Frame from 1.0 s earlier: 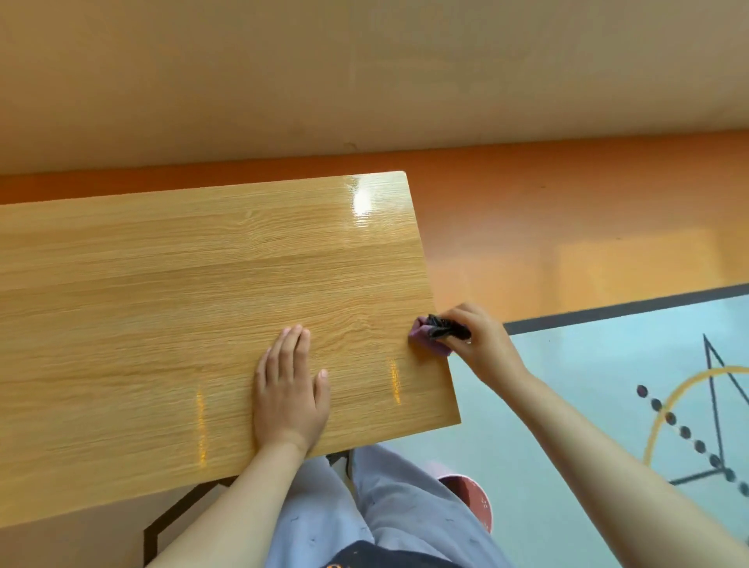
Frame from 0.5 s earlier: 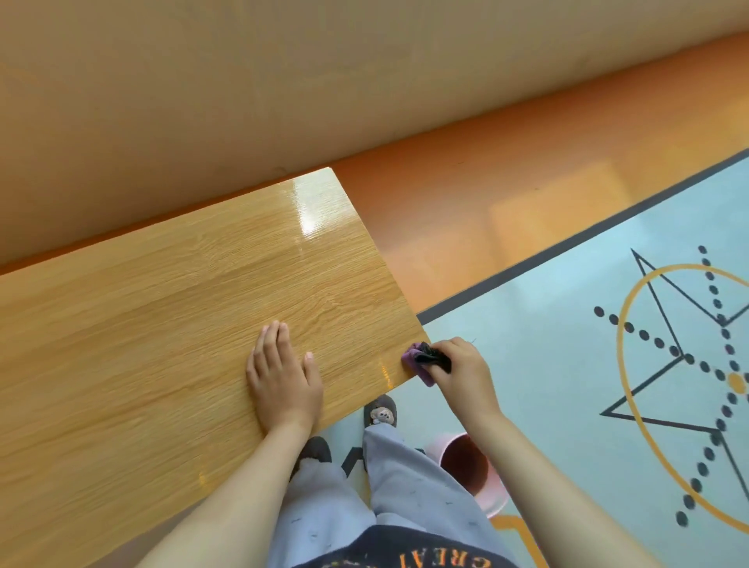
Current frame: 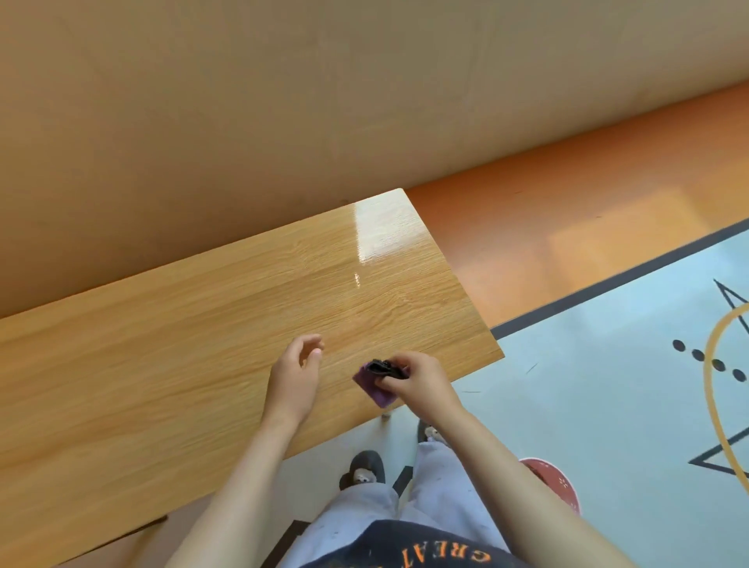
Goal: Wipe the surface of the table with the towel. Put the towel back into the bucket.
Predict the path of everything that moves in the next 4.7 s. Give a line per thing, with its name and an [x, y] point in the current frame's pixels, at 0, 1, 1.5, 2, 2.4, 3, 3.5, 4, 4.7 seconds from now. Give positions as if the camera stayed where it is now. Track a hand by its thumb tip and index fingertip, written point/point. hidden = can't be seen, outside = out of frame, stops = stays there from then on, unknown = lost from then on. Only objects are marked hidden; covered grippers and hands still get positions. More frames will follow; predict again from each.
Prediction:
purple towel with black trim: [379, 381] [380, 377] [364, 306] [322, 318] [323, 325] [314, 344] [317, 329] [344, 334] [513, 403]
left hand: [316, 348]/[324, 335] [248, 459]/[203, 433] [289, 331]/[281, 294] [303, 314]/[315, 300] [299, 322]/[298, 320] [295, 320]/[285, 334] [271, 313]/[269, 328] [316, 342]/[328, 314] [499, 421]/[485, 360]
right hand: [382, 382]/[382, 380] [389, 383]/[389, 377] [368, 305]/[365, 288] [324, 322]/[316, 290] [342, 307]/[326, 293] [354, 308]/[337, 296] [344, 295]/[331, 291] [371, 285]/[362, 286] [524, 411]/[551, 383]

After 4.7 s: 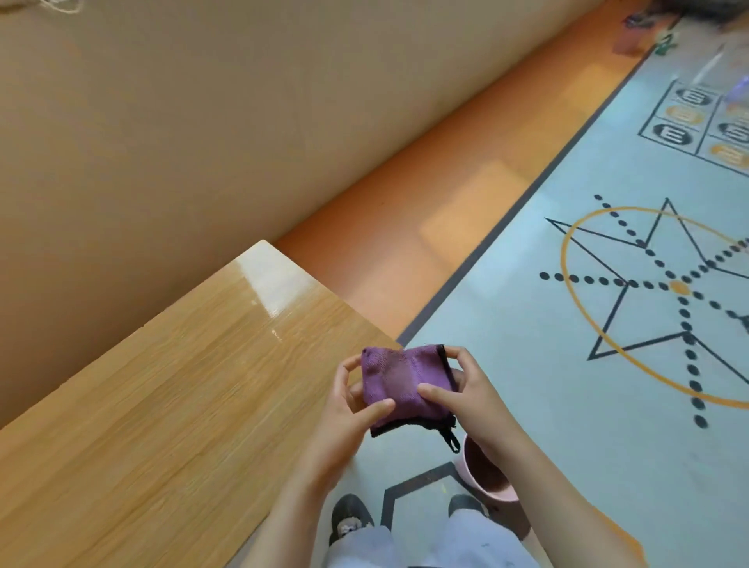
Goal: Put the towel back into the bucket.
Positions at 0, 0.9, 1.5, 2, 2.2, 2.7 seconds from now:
purple towel with black trim: [406, 385] [520, 456] [470, 450] [464, 452] [466, 450] [461, 456]
left hand: [398, 406]/[375, 360] [500, 439]/[504, 443] [458, 432]/[462, 439] [459, 435]/[467, 444] [455, 445]/[462, 451] [456, 459]/[454, 462]
right hand: [417, 388]/[428, 355] [528, 464]/[535, 455] [484, 445]/[483, 449] [470, 440]/[467, 442] [473, 452]/[472, 447] [467, 459]/[473, 455]

